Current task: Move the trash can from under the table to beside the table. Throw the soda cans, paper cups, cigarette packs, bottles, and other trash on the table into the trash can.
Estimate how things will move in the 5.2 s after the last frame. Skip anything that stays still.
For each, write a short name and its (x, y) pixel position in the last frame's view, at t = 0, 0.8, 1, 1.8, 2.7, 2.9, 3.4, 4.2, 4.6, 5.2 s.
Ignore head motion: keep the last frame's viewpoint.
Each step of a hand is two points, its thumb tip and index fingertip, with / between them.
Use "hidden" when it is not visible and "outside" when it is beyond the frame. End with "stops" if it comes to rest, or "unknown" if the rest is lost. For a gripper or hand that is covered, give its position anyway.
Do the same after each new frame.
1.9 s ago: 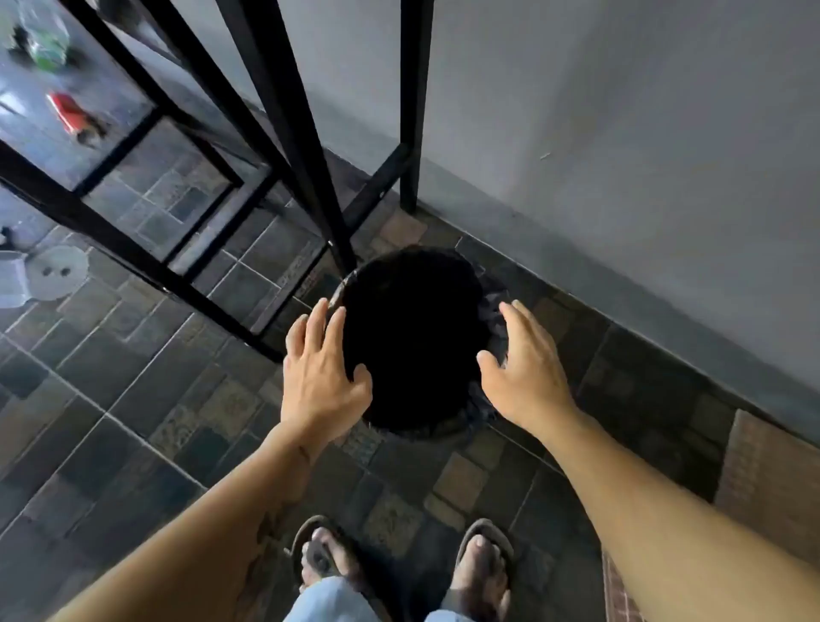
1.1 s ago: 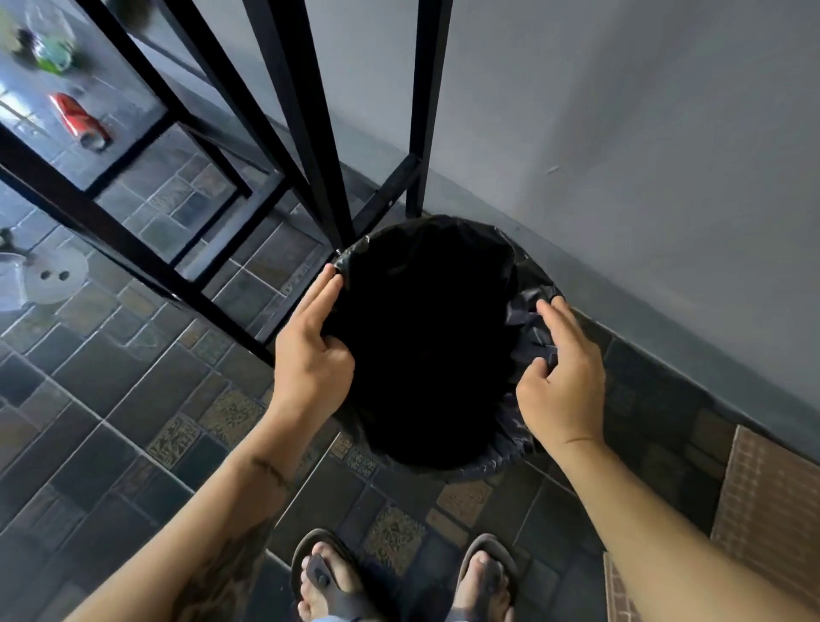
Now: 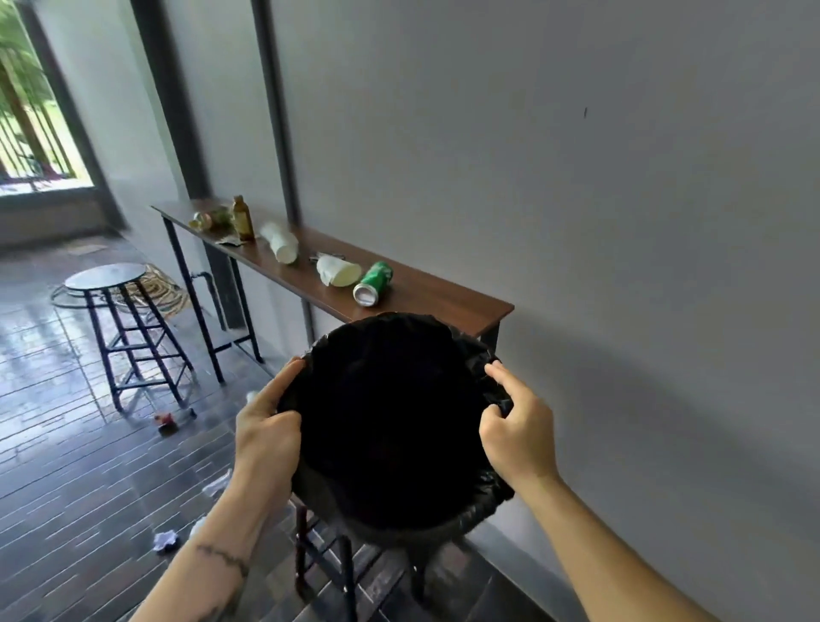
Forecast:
black lined trash can: (400, 430) (213, 365) (219, 353) (244, 337) (235, 317) (239, 315) (239, 319) (205, 314) (230, 313) (236, 308)
green soda can: (373, 283) (373, 283) (373, 283) (371, 270) (216, 323) stops
torn white paper cup: (338, 271) (338, 271) (338, 271) (338, 271) (338, 271) (349, 275) (327, 293) (298, 387) stops
white paper cup: (284, 246) (284, 246) (284, 246) (284, 246) (284, 246) (284, 246) (284, 246) (284, 246) (268, 237) (184, 259)
left hand: (295, 437)/(309, 363) (131, 372)/(142, 323) (139, 358)/(149, 319) (190, 325)/(203, 302) (188, 303)/(205, 286) (190, 301)/(207, 283) (193, 304)/(206, 287) (156, 300)/(167, 280) (183, 300)/(194, 281) (193, 291)/(204, 279)
right hand: (494, 414)/(482, 364) (282, 339)/(280, 310) (276, 323)/(276, 300) (348, 290)/(354, 270) (283, 271)/(292, 251) (317, 275)/(328, 250) (260, 274)/(268, 247) (228, 269)/(238, 242) (276, 256)/(278, 236) (228, 293)/(227, 271)

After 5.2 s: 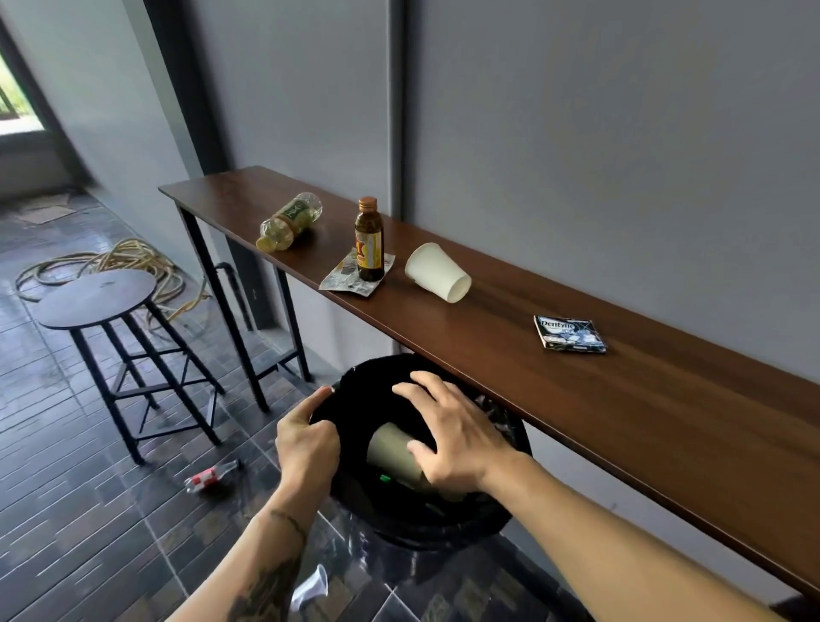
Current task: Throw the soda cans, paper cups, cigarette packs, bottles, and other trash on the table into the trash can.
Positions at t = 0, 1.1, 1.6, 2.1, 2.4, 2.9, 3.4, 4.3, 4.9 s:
black lined trash can: (420, 462) (429, 455) (422, 463) (400, 467) (333, 464) (300, 442) (315, 406) (303, 396) (321, 379)
white paper cup: (438, 273) (438, 273) (438, 273) (438, 273) (438, 273) (438, 273) (438, 270) (309, 396) (309, 396)
blue gum pack: (569, 335) (543, 330) (525, 330) (407, 353) (318, 424) stops
left hand: (333, 436)/(335, 389) (340, 430)/(343, 378) (331, 439)/(334, 386) (306, 438)/(309, 384) (240, 438)/(252, 382) (202, 421)/(216, 373) (229, 396)/(232, 363) (221, 384)/(221, 351) (240, 367)/(240, 336)
right hand: (415, 444)/(397, 386) (546, 340)/(551, 329) (533, 345)/(540, 333) (408, 387)/(410, 354) (342, 424)/(344, 378) (388, 331)/(396, 290) (431, 290)/(439, 253) (327, 307)/(333, 267) (346, 252)/(368, 247)

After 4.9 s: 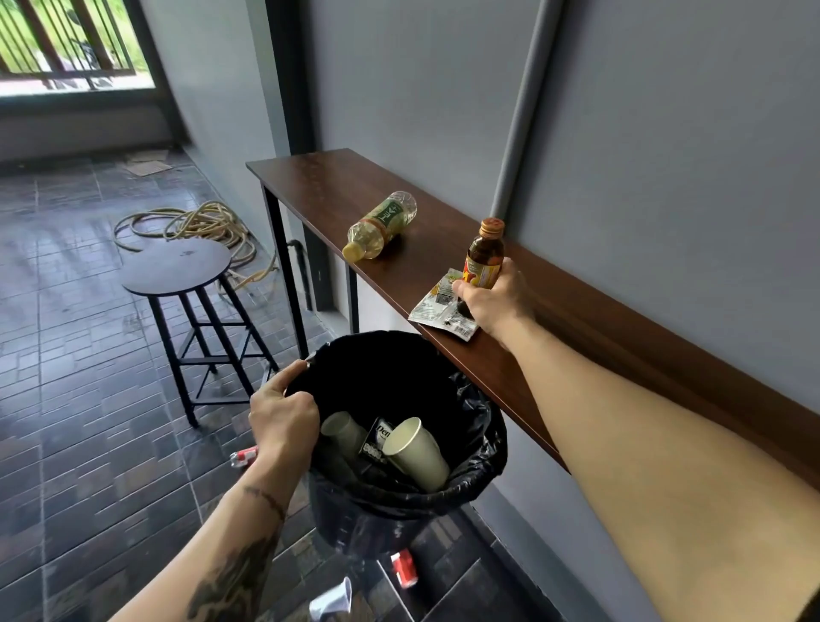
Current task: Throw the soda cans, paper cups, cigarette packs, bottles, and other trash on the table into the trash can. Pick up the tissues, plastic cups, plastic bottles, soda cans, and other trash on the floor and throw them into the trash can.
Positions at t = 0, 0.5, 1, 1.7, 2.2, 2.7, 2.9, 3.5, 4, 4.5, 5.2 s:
black lined trash can: (397, 436) (399, 436) (368, 443) (340, 427) (355, 395) (357, 396) (349, 392) (270, 482) outside outside (245, 573)
small brown glass bottle: (482, 263) (443, 279) (340, 410) (228, 576) stops
flat silver wrapper: (443, 308) (420, 347) (393, 476) (358, 444) (358, 444) (358, 444) (358, 444) hidden hidden hidden hidden
yellow-capped tea bottle: (381, 226) (381, 226) (381, 226) (381, 226) (380, 224) (370, 226) (347, 225) (263, 504) (262, 561) stops
left hand: (308, 409)/(311, 364) (305, 406)/(306, 365) (258, 425)/(263, 376) (214, 404)/(223, 356) (252, 368)/(247, 334) (264, 367)/(256, 335) (250, 366)/(245, 328) (105, 465)/(121, 403) outside/(120, 547) outside (147, 594)/(163, 550)
right hand: (449, 281)/(475, 276) (410, 309)/(428, 306) (326, 439)/(343, 417) (329, 328)/(342, 277) (372, 263)/(353, 218) (359, 260)/(344, 223) (338, 245)/(330, 207) (246, 549)/(224, 477) outside/(348, 562) outside (288, 557)/(297, 527)

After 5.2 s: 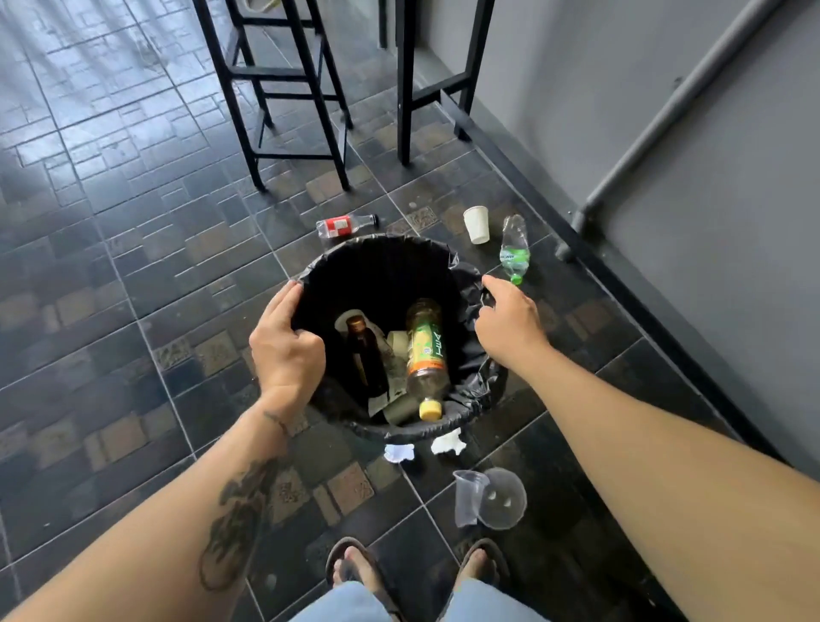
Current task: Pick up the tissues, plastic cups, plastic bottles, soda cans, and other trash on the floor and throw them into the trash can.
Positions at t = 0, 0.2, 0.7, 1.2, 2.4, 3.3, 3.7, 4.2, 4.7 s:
black lined trash can: (397, 336) (384, 319) (367, 321) stops
crumpled bluish-white tissue: (400, 451) (400, 451) (400, 451) (400, 451) (406, 441) (455, 377) (459, 384) (497, 323) (347, 267)
crumpled white tissue: (448, 442) (448, 442) (448, 442) (448, 442) (447, 445) (470, 492) (478, 474) (537, 354) (414, 308)
clear plastic cup: (461, 376) (461, 376) (461, 376) (461, 376) (461, 376) (467, 376) (470, 381) (491, 321) (347, 281)
clear plastic cup: (469, 498) (469, 498) (469, 498) (469, 498) (469, 498) (464, 496) (471, 474) (517, 337) (391, 303)
left hand: (294, 341)/(298, 291) (305, 324)/(306, 286) (303, 323)/(303, 293) (343, 341)/(349, 320) (402, 443)/(418, 433) (452, 397)/(458, 387) (457, 405)/(462, 395) (478, 359)/(491, 339) (357, 308)/(359, 281)
right hand: (489, 313)/(489, 279) (454, 301)/(457, 273) (415, 304)/(422, 277) (428, 334)/(436, 310) (451, 444)/(452, 437) (473, 495)/(466, 467) (479, 476)/(479, 459) (539, 352)/(533, 343) (418, 306)/(413, 298)

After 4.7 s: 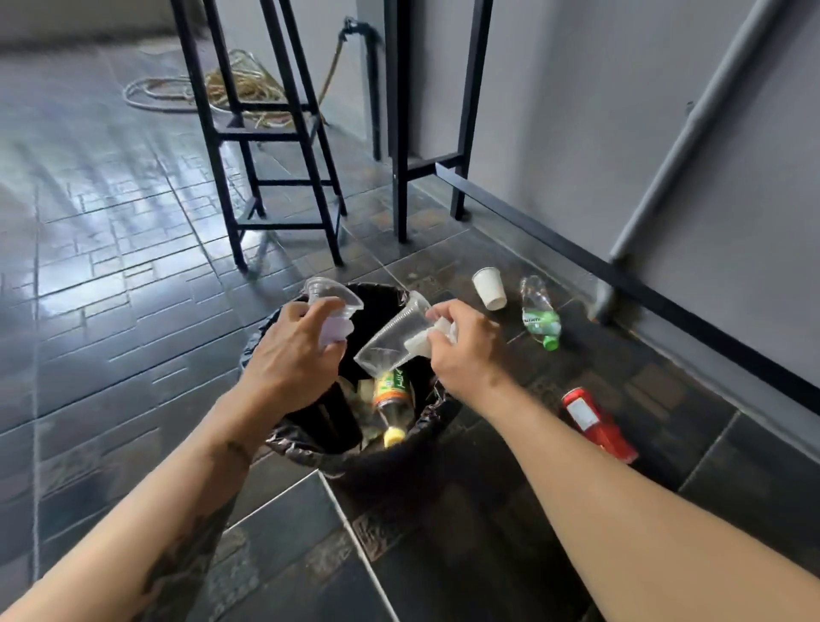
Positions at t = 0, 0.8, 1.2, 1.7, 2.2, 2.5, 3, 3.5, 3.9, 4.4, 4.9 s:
crumpled white tissue: (429, 339) (434, 376) (434, 376) hidden hidden hidden hidden hidden hidden hidden hidden
crushed green-label plastic bottle: (539, 312) (539, 312) (539, 312) (539, 312) (539, 312) (540, 302) (532, 309) (496, 247) (353, 252) (353, 323) (343, 320)
red soda can: (597, 425) (597, 425) (597, 425) (597, 425) (597, 425) (583, 410) (618, 363) (580, 325) (464, 310) (397, 313) (367, 270)
left hand: (342, 341)/(346, 303) (424, 351)/(433, 336) (550, 373)/(547, 380) (566, 341)/(571, 345) (562, 334)/(566, 321) (570, 339)/(566, 314) (543, 344)/(550, 323) (529, 292)/(523, 259) (396, 295)/(380, 261) (349, 316)/(339, 318) (333, 189)/(337, 196)
right hand: (436, 332)/(428, 321) (515, 366)/(510, 331) (647, 402)/(637, 368) (677, 406)/(666, 367) (603, 399)/(612, 375) (582, 418)/(601, 387) (612, 371)/(635, 347) (565, 310)/(587, 287) (449, 283)/(471, 269) (375, 289)/(416, 272) (403, 191)/(424, 177)

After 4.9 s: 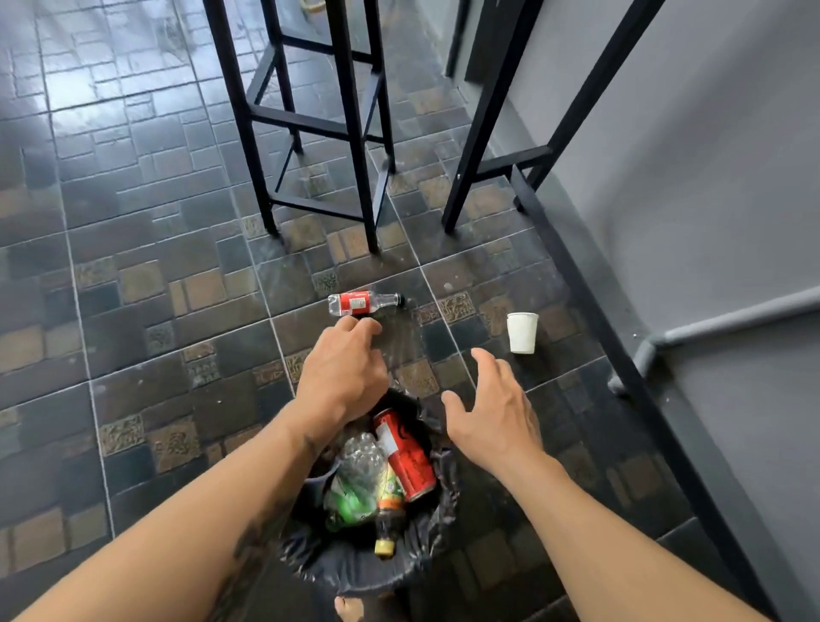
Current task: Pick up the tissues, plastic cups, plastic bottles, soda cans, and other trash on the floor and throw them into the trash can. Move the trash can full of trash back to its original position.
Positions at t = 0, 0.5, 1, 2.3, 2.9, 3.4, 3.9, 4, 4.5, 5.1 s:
black lined trash can: (369, 494) (369, 494) (369, 494) (369, 494) (369, 494) (373, 473) (386, 467) (385, 461) (452, 364) hidden
red-label clear bottle: (365, 303) (365, 303) (365, 303) (320, 474) (339, 510) stops
white paper cup: (521, 332) (521, 332) (521, 327) (403, 458) stops
left hand: (372, 350)/(376, 330) (389, 288)/(383, 277) (373, 316)/(373, 291) (331, 494)/(308, 448) (287, 497)/(264, 445) (284, 508)/(276, 451) (255, 511)/(257, 437) (227, 515)/(232, 426) unknown
right hand: (446, 387)/(476, 344) (497, 326)/(526, 307) (507, 336)/(528, 310) (388, 483)/(417, 421) (430, 448)/(444, 400) (444, 461)/(435, 411) (472, 440)/(461, 385) (493, 430)/(477, 368) unknown

